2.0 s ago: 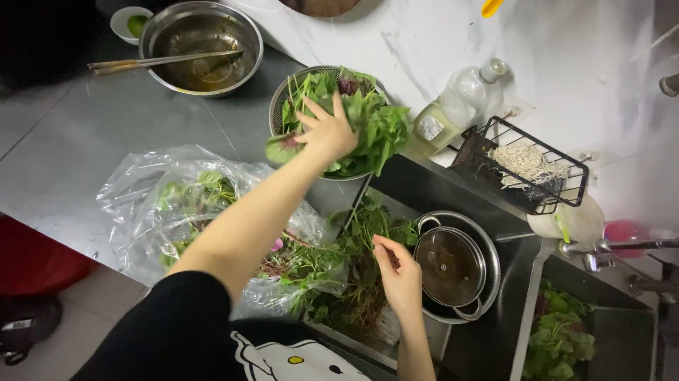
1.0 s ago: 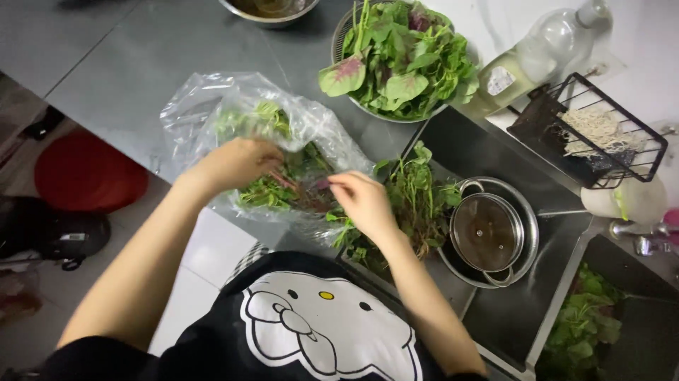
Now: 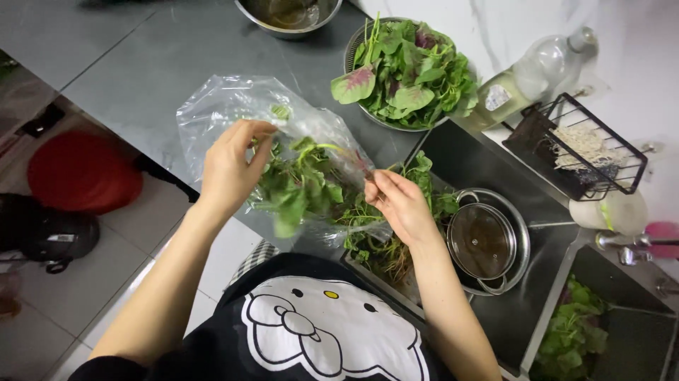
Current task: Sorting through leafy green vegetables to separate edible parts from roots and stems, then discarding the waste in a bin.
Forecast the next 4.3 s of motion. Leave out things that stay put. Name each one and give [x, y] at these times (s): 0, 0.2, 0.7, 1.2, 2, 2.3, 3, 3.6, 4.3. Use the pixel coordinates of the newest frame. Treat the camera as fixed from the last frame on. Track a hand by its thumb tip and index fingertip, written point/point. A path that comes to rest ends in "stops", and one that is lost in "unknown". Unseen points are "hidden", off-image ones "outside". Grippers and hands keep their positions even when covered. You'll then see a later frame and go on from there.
bunch of picked green leaves: hidden hidden hidden [287, 146] [282, 203] [295, 197] [339, 225] [249, 169] [306, 200]
amaranth stalk with root: [329, 153] [338, 147] [357, 144] [398, 153] hidden hidden hidden hidden hidden
amaranth stalk with root: hidden hidden hidden hidden hidden hidden hidden [260, 128] [352, 154]
left hand: [270, 142]/[272, 127] [294, 134]/[291, 125] [332, 149]/[332, 142] [266, 107]/[275, 104] [304, 185]/[304, 175] [335, 177]/[340, 161] [349, 197]/[354, 194] [246, 145]/[258, 140] [336, 155]/[345, 156]
right hand: [381, 176]/[370, 182] [394, 180]/[382, 185] [408, 184]/[397, 190] [430, 206]/[417, 211] [355, 173]/[357, 170] [353, 177]/[357, 171] [363, 203]/[375, 198] [410, 195]/[415, 187] [380, 172]/[383, 157]

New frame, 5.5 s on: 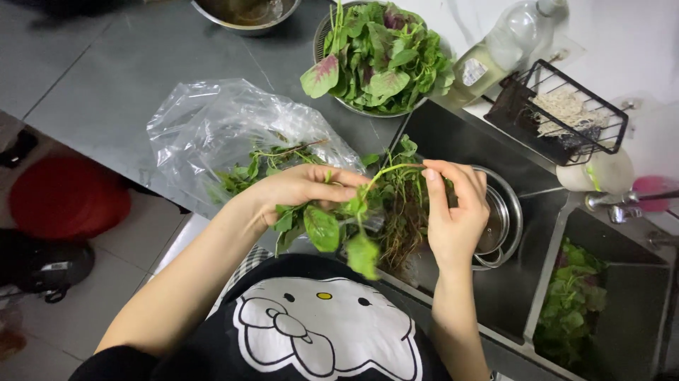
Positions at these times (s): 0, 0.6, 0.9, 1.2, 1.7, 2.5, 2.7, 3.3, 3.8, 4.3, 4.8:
loose unsorted greens: [260, 171] [260, 171] [260, 171] [260, 171] [260, 171] [260, 171] [260, 171] [260, 171] [260, 171] [260, 171] [279, 177]
bunch of picked green leaves: [316, 222] [337, 228] [334, 230] [332, 229] [335, 217] [357, 219] [344, 202] [331, 220] [237, 187] [284, 162] [216, 187]
amaranth stalk with root: [382, 175] [374, 179] [377, 192] [386, 182] [383, 184] [459, 170] hidden hidden hidden hidden hidden
left hand: [355, 195]/[367, 187] [364, 195]/[365, 185] [368, 200]/[373, 191] [363, 201]/[375, 194] [370, 188]/[380, 192] [377, 187]/[384, 190] [362, 164]/[374, 167] [336, 185]/[348, 187] [266, 157]/[268, 158] [279, 118]/[292, 114] [233, 130]/[240, 141]
right hand: [428, 172]/[430, 165] [378, 194]/[388, 171] [386, 197]/[389, 187] [415, 190]/[417, 181] [396, 175]/[379, 168] [454, 173]/[450, 168] [422, 195]/[423, 186] [395, 194]/[393, 186] [335, 178]/[335, 164] [348, 157]/[348, 147] [281, 199]/[284, 180]

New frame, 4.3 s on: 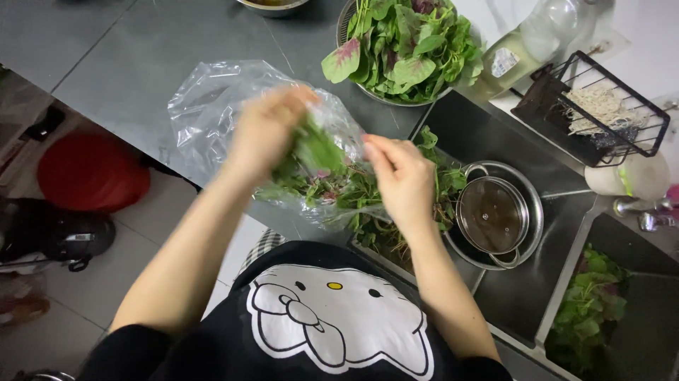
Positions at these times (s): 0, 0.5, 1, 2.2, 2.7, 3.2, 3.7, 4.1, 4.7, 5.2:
loose unsorted greens: [318, 185] [297, 165] [300, 158] [328, 186] stops
bunch of picked green leaves: [302, 150] [234, 172] [239, 235] [281, 184] [194, 174] [197, 197] [259, 205] [266, 196] [290, 202] [280, 208]
thin leafy sprig: hidden hidden hidden hidden hidden [310, 155] [333, 157] [334, 148] [335, 146] [357, 132]
left hand: [300, 105]/[313, 101] [254, 115]/[259, 126] [255, 203]/[257, 196] [302, 157]/[302, 150] [184, 114]/[195, 114] [193, 131]/[203, 134] [278, 158]/[275, 150] [270, 143]/[268, 130] [304, 143]/[304, 134] [316, 162]/[312, 132]
right hand: [368, 148]/[367, 138] [297, 188]/[301, 169] [330, 169]/[332, 161] [347, 171]/[348, 162] [345, 173]/[349, 154] [323, 174]/[324, 174] [376, 174]/[374, 168] [383, 175]/[385, 167] [386, 175]/[389, 167] [404, 165]/[411, 160]

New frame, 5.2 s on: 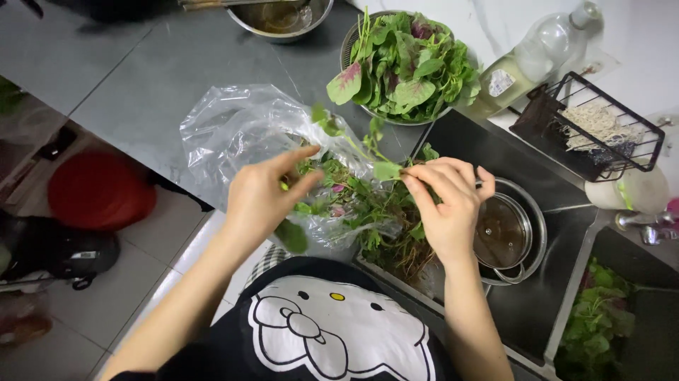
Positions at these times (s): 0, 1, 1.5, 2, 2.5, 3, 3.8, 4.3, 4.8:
loose unsorted greens: [339, 196] [339, 196] [339, 196] [339, 196] [339, 196] [319, 180] [327, 193] stops
bunch of picked green leaves: [284, 222] [282, 199] [267, 177] [301, 207] [301, 191] [220, 203] [333, 151] [383, 41] [354, 66]
thin leafy sprig: [359, 148] [358, 158] [363, 164] [369, 145] [360, 153] hidden hidden hidden hidden
left hand: [319, 177]/[315, 148] [304, 131]/[299, 82] [335, 145]/[338, 140] [346, 175]/[354, 157] [317, 137]/[325, 128] [238, 151]/[249, 153] [375, 87]/[364, 106] [431, 36]/[411, 17] unknown
right hand: [404, 179]/[411, 175] [401, 182]/[404, 176] [405, 185]/[406, 179] [406, 181]/[412, 178] [381, 182]/[385, 177] [309, 215]/[305, 205] [346, 203]/[346, 187] [465, 207]/[468, 196] [422, 192]/[458, 170]

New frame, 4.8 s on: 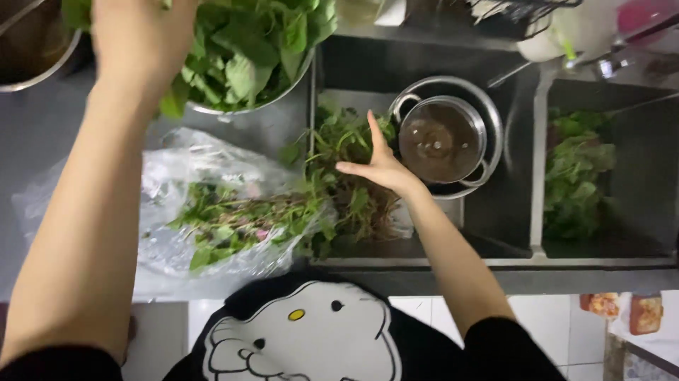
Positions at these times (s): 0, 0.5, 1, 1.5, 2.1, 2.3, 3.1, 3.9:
large clear plastic bag: [191, 212] [191, 212] [191, 212] [191, 212] [191, 212] [191, 212] [176, 216] [114, 221]
pile of stems and roots: [350, 180] [355, 176] [353, 175] [351, 161] [351, 162] [351, 160] [466, 137] [156, 197]
right hand: [342, 164]/[371, 111] [336, 195]/[353, 153] [347, 192]/[368, 155] [353, 171]/[364, 148] [336, 180]/[370, 150] [356, 164]/[374, 155] [491, 152]/[472, 145] [216, 216]/[181, 169]

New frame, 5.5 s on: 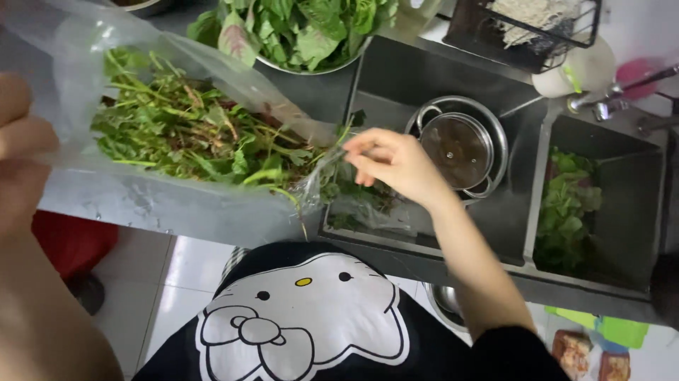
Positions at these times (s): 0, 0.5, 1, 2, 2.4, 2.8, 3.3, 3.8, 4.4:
large clear plastic bag: [180, 122] [184, 108] [230, 110] [220, 134] [240, 139] [243, 147] [237, 147] [232, 148] [225, 135]
pile of stems and roots: [202, 127] [208, 121] [236, 114] [243, 118] [252, 128] [282, 146] [256, 142] stops
small crumpled plastic with scraps: [371, 210] [371, 210] [371, 210] [371, 210] [371, 210] [371, 210] [371, 210] [388, 181] [420, 157]
right hand: [353, 165]/[345, 157] [349, 155]/[347, 148] [413, 110]/[412, 102] [417, 117]/[419, 107] [439, 127]/[443, 117] [431, 93]/[413, 88] [345, 158]/[365, 136] [352, 224]/[357, 183] [401, 183]/[413, 175]

